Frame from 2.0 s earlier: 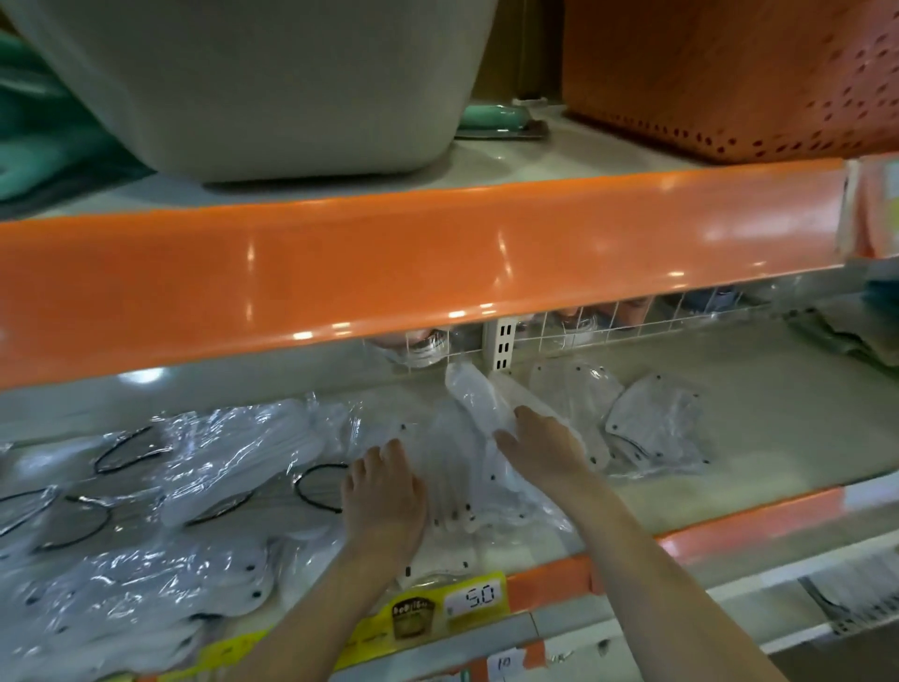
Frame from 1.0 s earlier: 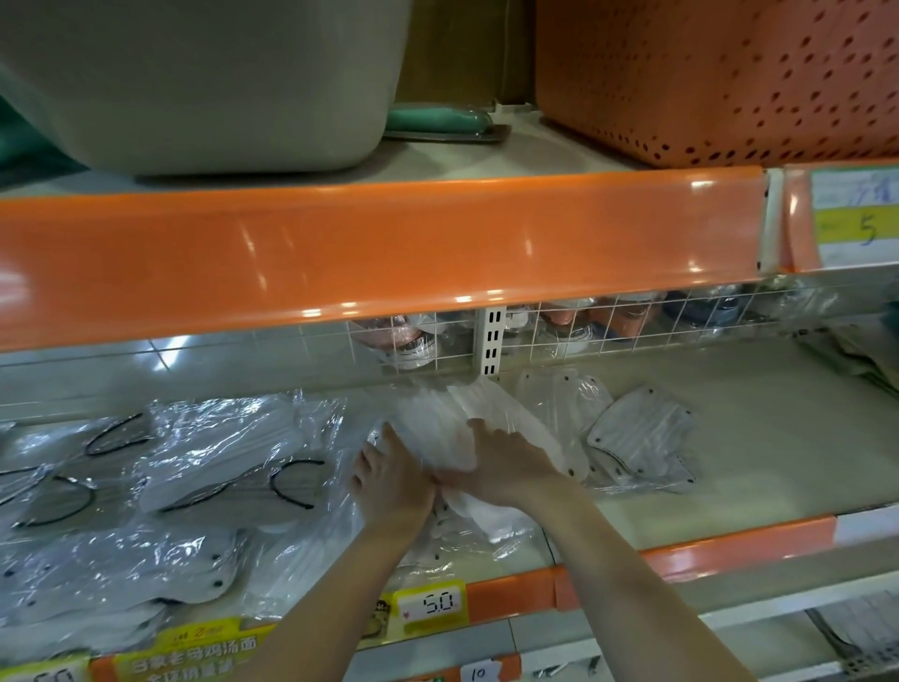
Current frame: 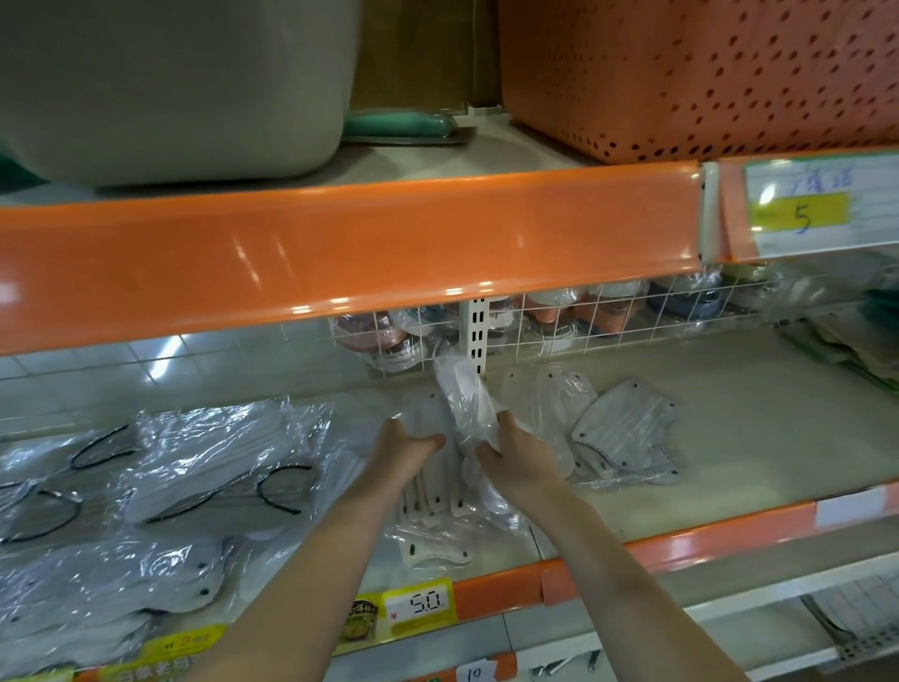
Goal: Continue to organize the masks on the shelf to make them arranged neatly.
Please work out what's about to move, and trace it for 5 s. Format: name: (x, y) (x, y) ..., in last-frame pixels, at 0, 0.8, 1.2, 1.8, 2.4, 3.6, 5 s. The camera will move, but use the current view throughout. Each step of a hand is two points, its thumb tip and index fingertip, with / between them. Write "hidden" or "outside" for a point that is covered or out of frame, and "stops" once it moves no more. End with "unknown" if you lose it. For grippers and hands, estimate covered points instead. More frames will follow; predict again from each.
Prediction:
bunch of wrapped white masks: (475, 429) (477, 422) (480, 426) (480, 423) (493, 422) stops
stack of wrapped white masks with black dots: (428, 485) (430, 474) (381, 415) hidden hidden hidden hidden
wrapped black mask: hidden hidden hidden (390, 445) (353, 461) hidden outside
left hand: (443, 433)/(409, 430) (465, 470)/(457, 436) (364, 418)/(360, 359) (402, 504)/(427, 443) (404, 530)/(387, 453) (224, 489)/(215, 492) outside
right hand: (481, 438)/(494, 435) (480, 447)/(482, 450) (474, 439)/(483, 421) (485, 427)/(482, 406) (417, 473)/(435, 441) (276, 473)/(270, 473) outside

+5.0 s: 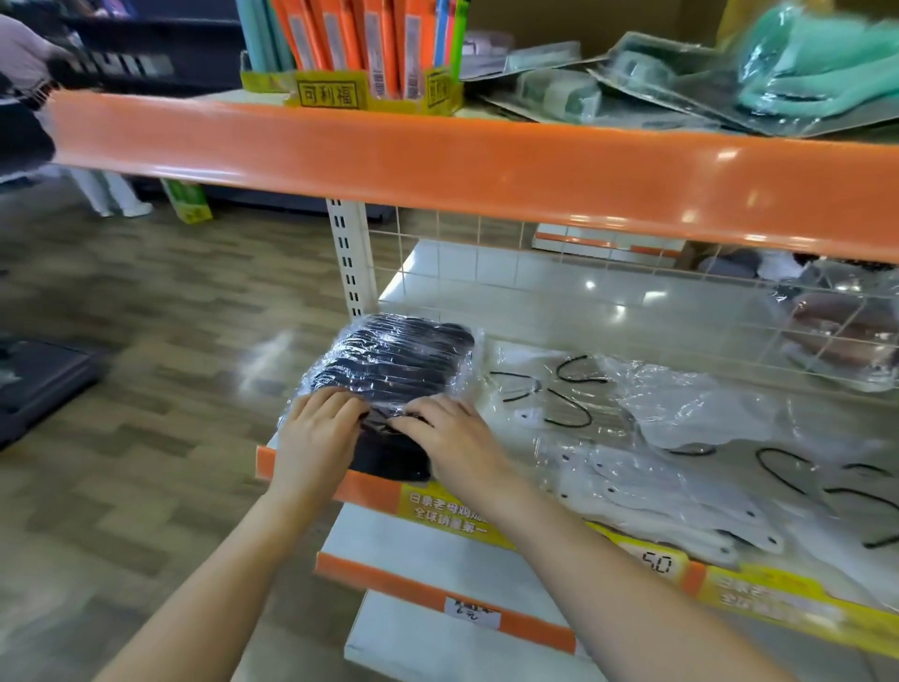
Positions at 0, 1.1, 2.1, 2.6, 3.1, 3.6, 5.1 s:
wrapped black mask: (382, 447) (380, 449) (345, 454) stops
wrapped beige mask with black loops: (548, 378) (548, 378) (548, 378) (548, 378) (566, 404) (535, 360) (547, 370)
left hand: (347, 412)/(357, 409) (398, 443)/(412, 436) (623, 463)/(625, 462) (584, 422)/(561, 413) (535, 438)/(537, 424) (510, 382)/(512, 386) (545, 388)/(540, 373)
right hand: (438, 451)/(398, 422) (443, 465)/(434, 460) (670, 503)/(669, 456) (664, 418)/(659, 420) (593, 428)/(634, 399) (565, 398)/(569, 374) (561, 408)/(562, 380)

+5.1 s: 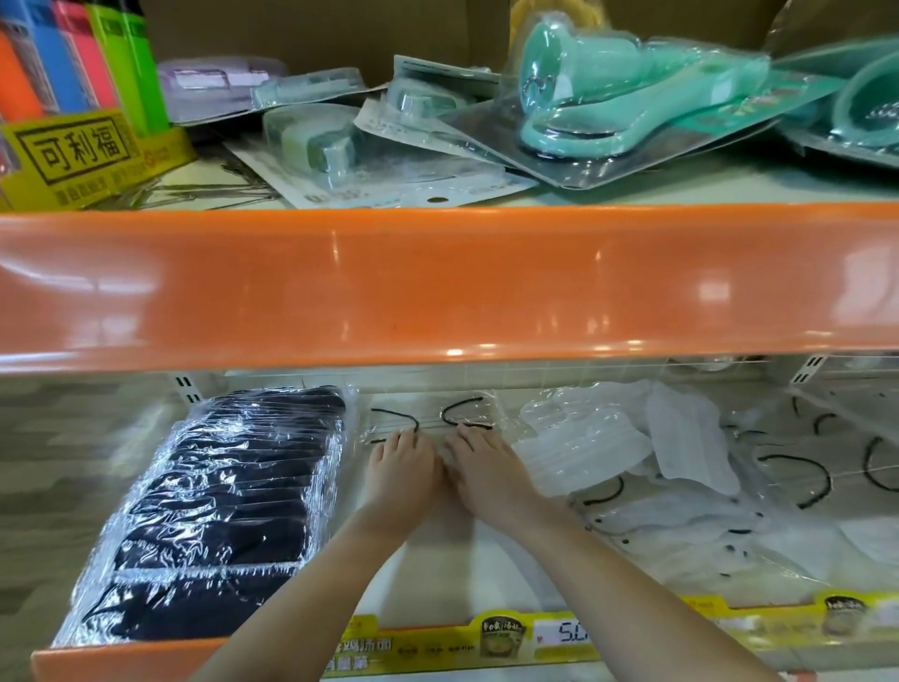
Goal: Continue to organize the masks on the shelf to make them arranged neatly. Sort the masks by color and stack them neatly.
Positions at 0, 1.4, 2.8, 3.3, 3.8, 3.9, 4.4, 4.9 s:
wrapped beige mask with black loops: (562, 492) (570, 511) (570, 518) (494, 511) (491, 510) (486, 500) (441, 429) (432, 432)
left hand: (430, 445)/(424, 426) (556, 526)/(554, 523) (573, 532)/(550, 466) (457, 473)/(468, 465) (387, 469)/(375, 428) (392, 468)/(413, 440) (439, 476)/(446, 460) (434, 475)/(418, 469)
right hand: (451, 463)/(448, 428) (562, 533)/(601, 508) (562, 443)/(546, 453) (530, 482)/(531, 463) (527, 474)/(512, 470) (524, 464)/(506, 457) (464, 407)/(454, 408) (463, 405)/(469, 393)

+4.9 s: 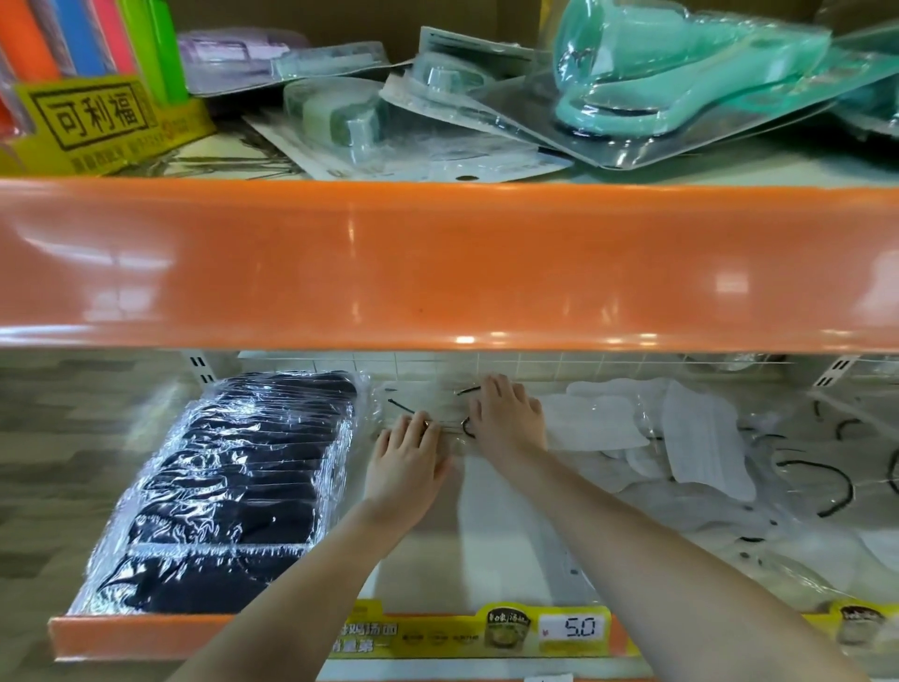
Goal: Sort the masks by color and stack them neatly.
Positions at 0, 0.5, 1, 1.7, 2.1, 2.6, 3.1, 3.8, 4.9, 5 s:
wrapped beige mask with black loops: hidden hidden hidden hidden hidden (696, 516) (727, 497) (689, 487) (466, 395) (461, 409)
left hand: (443, 464)/(427, 458) (448, 438)/(435, 416) (452, 427)/(437, 424) (614, 484)/(616, 460) (670, 557)/(637, 531) (633, 516)/(629, 516) (640, 470)/(663, 476) (573, 471)/(586, 462) (415, 401)/(419, 399) (402, 396)/(409, 391)
right hand: (475, 396)/(481, 384) (516, 409)/(529, 404) (471, 433)/(473, 411) (629, 497)/(609, 474) (659, 492)/(643, 475) (705, 525)/(687, 520) (733, 489)/(739, 493) (694, 536)/(673, 487) (531, 418)/(509, 394) (529, 417)/(508, 393)

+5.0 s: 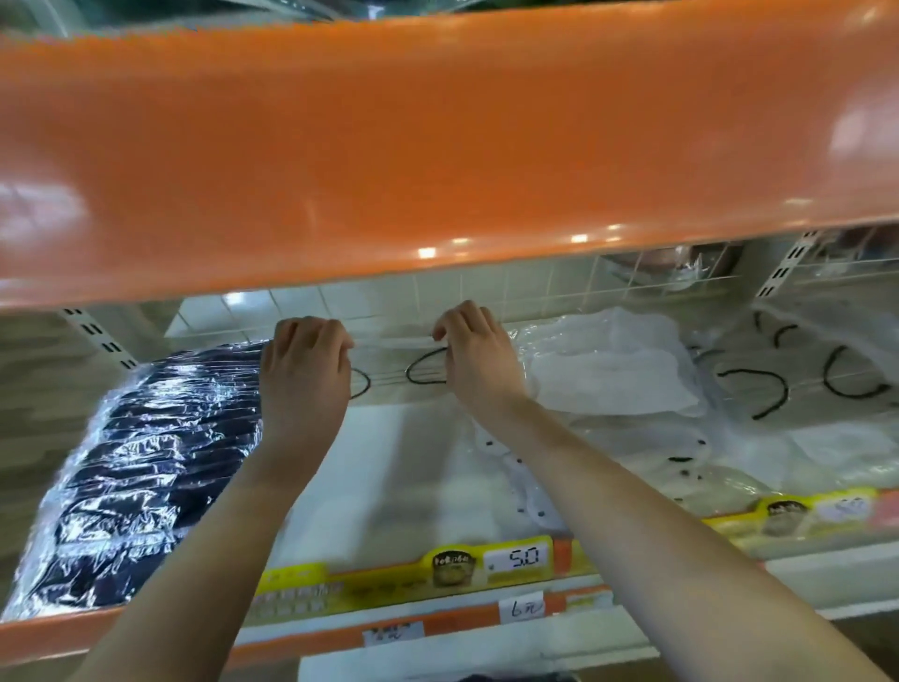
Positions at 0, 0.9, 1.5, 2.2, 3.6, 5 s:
wrapped beige mask with black loops: (391, 363) (377, 376) (376, 369) (379, 360) stops
left hand: (329, 357)/(334, 351) (372, 421)/(375, 424) (376, 412)/(377, 395) (476, 420)/(482, 399) (527, 481)/(518, 457) (378, 467)/(375, 451)
right hand: (469, 362)/(443, 341) (445, 419)/(443, 392) (410, 421)/(422, 410) (497, 412)/(490, 409) (546, 481)/(556, 457) (418, 465)/(405, 433)

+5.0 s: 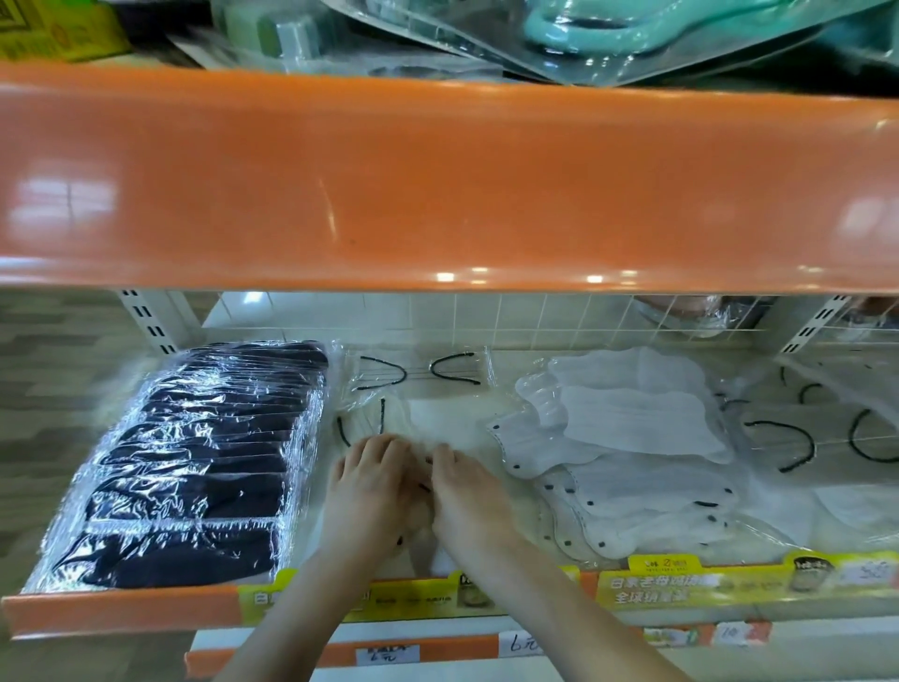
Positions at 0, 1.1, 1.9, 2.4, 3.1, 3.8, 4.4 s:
wrapped beige mask with black loops: (386, 471) (417, 396) (418, 381) stops
wrapped beige mask with black loops: hidden hidden hidden hidden hidden (667, 452) (576, 442)
left hand: (408, 478)/(404, 463) (426, 436)/(415, 416) (406, 429)/(396, 427) (491, 466)/(491, 445) (597, 524)/(587, 493) (584, 453)/(598, 455) (470, 445)/(487, 422)
right hand: (447, 481)/(437, 448) (447, 415)/(444, 393) (430, 426)/(433, 397) (516, 456)/(503, 440) (612, 518)/(612, 492) (696, 443)/(692, 439) (675, 446)/(660, 431)

